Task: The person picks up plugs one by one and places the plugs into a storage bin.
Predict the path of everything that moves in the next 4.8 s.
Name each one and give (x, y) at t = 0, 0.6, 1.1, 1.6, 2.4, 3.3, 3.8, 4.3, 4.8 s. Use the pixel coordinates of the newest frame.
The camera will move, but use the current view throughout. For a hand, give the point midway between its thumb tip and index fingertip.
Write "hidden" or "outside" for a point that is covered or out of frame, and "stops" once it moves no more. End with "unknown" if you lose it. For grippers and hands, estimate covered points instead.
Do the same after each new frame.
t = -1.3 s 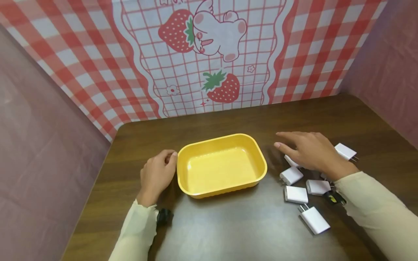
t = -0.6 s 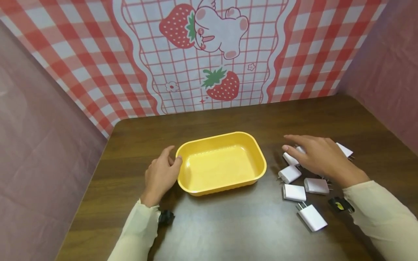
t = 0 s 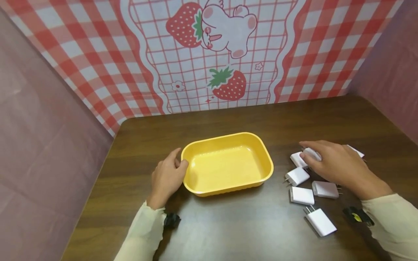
yellow plastic storage bin: (227, 164) (227, 164) (231, 162) (238, 161) stops
white charger plug: hidden hidden (337, 176) (337, 176) (339, 172) (340, 164) (323, 156) (290, 153) (255, 156)
left hand: (187, 153) (189, 154) (191, 152) (200, 156) stops
right hand: (303, 150) (315, 155) (332, 158) (335, 165) (337, 172) (340, 164) (325, 155) (292, 152) (255, 157)

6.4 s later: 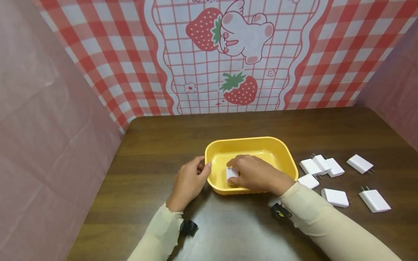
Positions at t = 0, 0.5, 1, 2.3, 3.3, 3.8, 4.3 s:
white charger plug: (375, 201) (375, 201) (375, 201) (375, 201) (370, 195) (364, 192) (362, 191)
right hand: (231, 172) (247, 165) (281, 158) (366, 182) (371, 190) (365, 188) (363, 187)

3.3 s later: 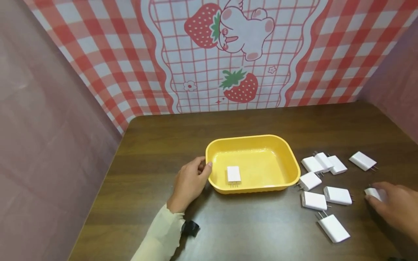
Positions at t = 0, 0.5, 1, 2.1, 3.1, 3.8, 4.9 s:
white charger plug: (375, 194) (369, 191) (367, 190) (359, 182) (330, 164) (294, 156) (258, 164)
right hand: (375, 188) (369, 186) (367, 185) (359, 177) (331, 162) (296, 155) (259, 165)

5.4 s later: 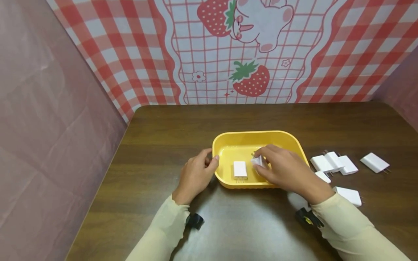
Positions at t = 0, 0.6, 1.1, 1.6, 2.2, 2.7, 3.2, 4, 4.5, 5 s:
right hand: (258, 163) (253, 165) (253, 165) (256, 161) (270, 157) (295, 155) (314, 156) (355, 160) (373, 155) (379, 151)

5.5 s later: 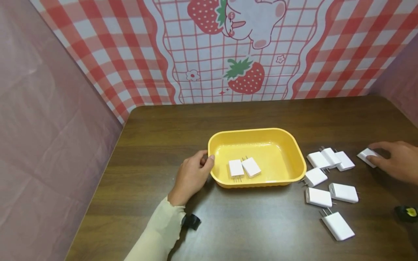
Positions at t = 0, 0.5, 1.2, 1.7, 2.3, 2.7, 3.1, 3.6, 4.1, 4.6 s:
white charger plug: (370, 157) (370, 156) (369, 156) (371, 156) (371, 153) (367, 149) (363, 144) (351, 141) (344, 133) (328, 133)
right hand: (374, 152) (368, 153) (367, 154) (369, 154) (369, 149) (365, 147) (361, 143) (350, 140) (334, 135) (318, 133)

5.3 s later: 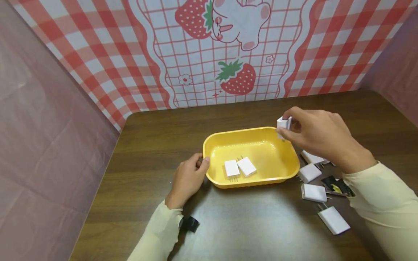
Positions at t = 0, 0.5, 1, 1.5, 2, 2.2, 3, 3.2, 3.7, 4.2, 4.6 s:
white charger plug: (283, 126) (276, 126) (263, 127) (250, 128) (238, 137) (235, 139) (227, 149) (226, 149) (219, 153) stops
right hand: (285, 127) (277, 125) (264, 127) (250, 129) (238, 137) (235, 140) (227, 149) (227, 152) (225, 153) (226, 150) (229, 145)

